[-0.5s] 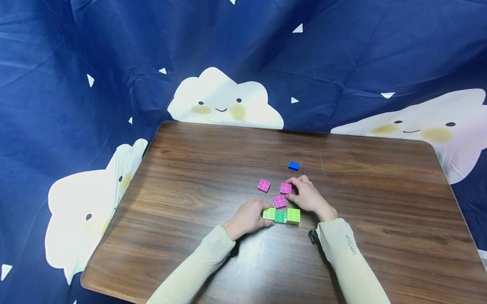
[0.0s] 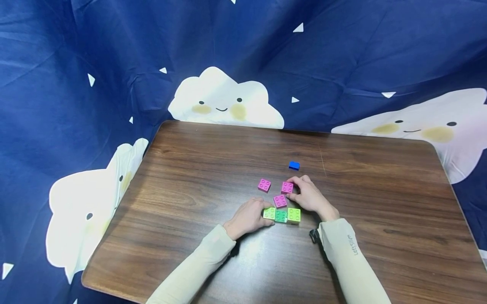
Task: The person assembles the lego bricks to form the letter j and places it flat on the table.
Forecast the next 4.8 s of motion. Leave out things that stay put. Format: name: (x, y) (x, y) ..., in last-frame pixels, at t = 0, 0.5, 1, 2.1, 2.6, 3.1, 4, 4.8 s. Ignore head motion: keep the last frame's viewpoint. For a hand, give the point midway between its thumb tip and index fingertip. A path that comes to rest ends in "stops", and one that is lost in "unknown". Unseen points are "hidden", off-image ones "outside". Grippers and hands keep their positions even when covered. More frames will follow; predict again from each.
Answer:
pink square lego brick: (288, 187) (290, 187) (294, 188) (301, 189) (301, 191) (297, 200) (295, 209) (296, 210)
right hand: (292, 189) (296, 189) (300, 189) (305, 190) (305, 191) (301, 201) (299, 211) (297, 212)

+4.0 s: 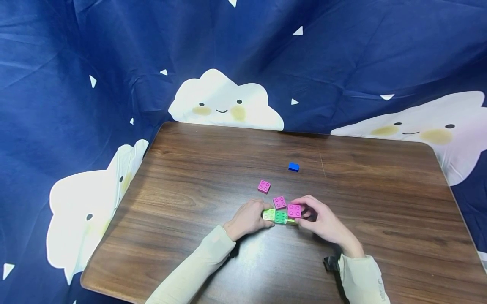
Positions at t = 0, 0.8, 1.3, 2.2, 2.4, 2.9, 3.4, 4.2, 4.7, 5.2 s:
right hand: (299, 212) (297, 213) (296, 213) (296, 214) (295, 214) (295, 215) (295, 215) (295, 214) (295, 194) (290, 197)

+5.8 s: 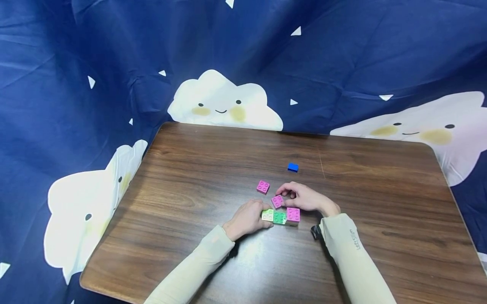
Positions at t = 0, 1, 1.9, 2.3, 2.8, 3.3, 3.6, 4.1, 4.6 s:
pink square lego brick: (278, 202) (284, 195) (286, 193) (290, 191) (298, 190) (300, 189) (302, 190) (299, 195) (295, 205)
right hand: (286, 198) (290, 196) (292, 194) (295, 192) (304, 192) (307, 191) (308, 192) (304, 198) (300, 207)

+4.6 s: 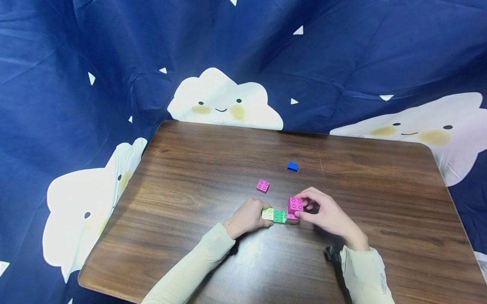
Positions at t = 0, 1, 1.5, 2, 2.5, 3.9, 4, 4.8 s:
left hand: (278, 220) (277, 220) (277, 220) (277, 220) (276, 220) (274, 211) (272, 210) (269, 183)
right hand: (300, 206) (298, 211) (297, 210) (297, 210) (297, 211) (292, 211) stops

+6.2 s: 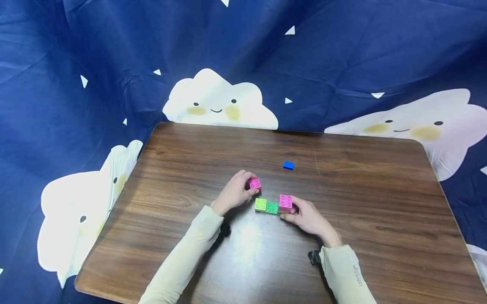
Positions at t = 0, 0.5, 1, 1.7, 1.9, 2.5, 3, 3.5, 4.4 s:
pink square lego brick: (255, 183) (263, 181) (272, 186) (283, 193) (284, 195) (285, 199) stops
left hand: (263, 185) (272, 182) (282, 187) (292, 195) (294, 197) (294, 199) stops

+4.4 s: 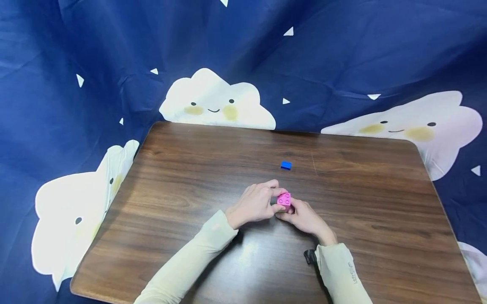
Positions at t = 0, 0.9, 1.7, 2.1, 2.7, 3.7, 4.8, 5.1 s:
pink square lego brick: (284, 199) (284, 200) (293, 200) (301, 195) (306, 179) (298, 175) stops
green, lime and orange lego assembly: hidden hidden (278, 207) (285, 206) stops
left hand: (292, 202) (289, 201) (270, 206) (277, 203) (281, 198) stops
right hand: (285, 213) (285, 211) (293, 211) (301, 206) (307, 199) (305, 197) (306, 195) (309, 189)

